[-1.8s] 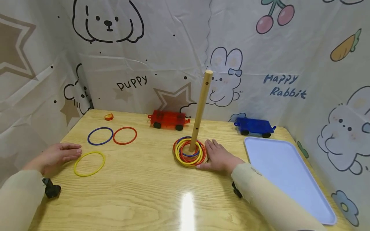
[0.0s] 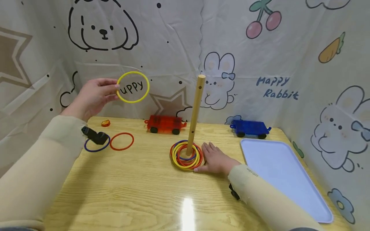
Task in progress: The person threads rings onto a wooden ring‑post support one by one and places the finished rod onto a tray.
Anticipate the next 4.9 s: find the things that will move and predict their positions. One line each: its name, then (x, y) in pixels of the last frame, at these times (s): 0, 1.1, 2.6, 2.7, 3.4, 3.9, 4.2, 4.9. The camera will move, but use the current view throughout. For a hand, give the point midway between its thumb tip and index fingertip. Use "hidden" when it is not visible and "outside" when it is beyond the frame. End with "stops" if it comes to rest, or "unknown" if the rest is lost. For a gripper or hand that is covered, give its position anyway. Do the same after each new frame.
yellow plastic ring: (133, 87) (189, 145) hidden hidden hidden hidden hidden hidden
red plastic ring: (122, 141) (122, 141) (122, 141) (122, 141) (120, 141) (118, 138) (131, 119) (175, 74)
left hand: (124, 86) (182, 135) (112, 134) (111, 135) (113, 138) (111, 134) (123, 115) (162, 70)

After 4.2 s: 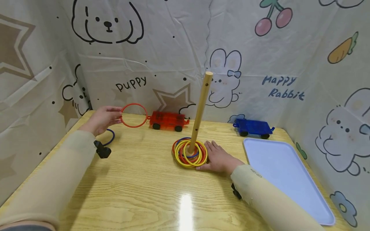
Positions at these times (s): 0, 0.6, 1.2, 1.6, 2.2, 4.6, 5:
red plastic ring: (134, 116) (181, 70) (198, 100) (192, 139) (191, 151) hidden hidden
blue plastic ring: (102, 137) (102, 137) (102, 137) (102, 137) (102, 137) hidden (116, 107)
left hand: (126, 111) (168, 66) (188, 91) (185, 128) (180, 135) unknown

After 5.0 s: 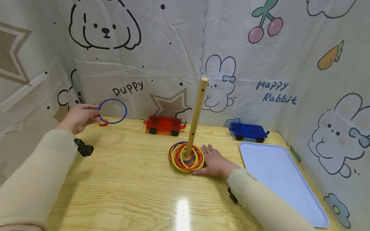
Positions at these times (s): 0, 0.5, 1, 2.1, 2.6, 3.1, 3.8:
blue plastic ring: (113, 111) (151, 81) (199, 96) (191, 153) (193, 155) (189, 149) (186, 157)
wooden post with stacked rings: (193, 128) (193, 128) (193, 128) (193, 128) (194, 128) (184, 118) (182, 126)
pale blue tray: (280, 181) (280, 181) (280, 181) (280, 181) (268, 181) (258, 182) (182, 181)
left hand: (104, 110) (140, 81) (185, 92) (185, 139) (196, 129) (187, 120) (185, 128)

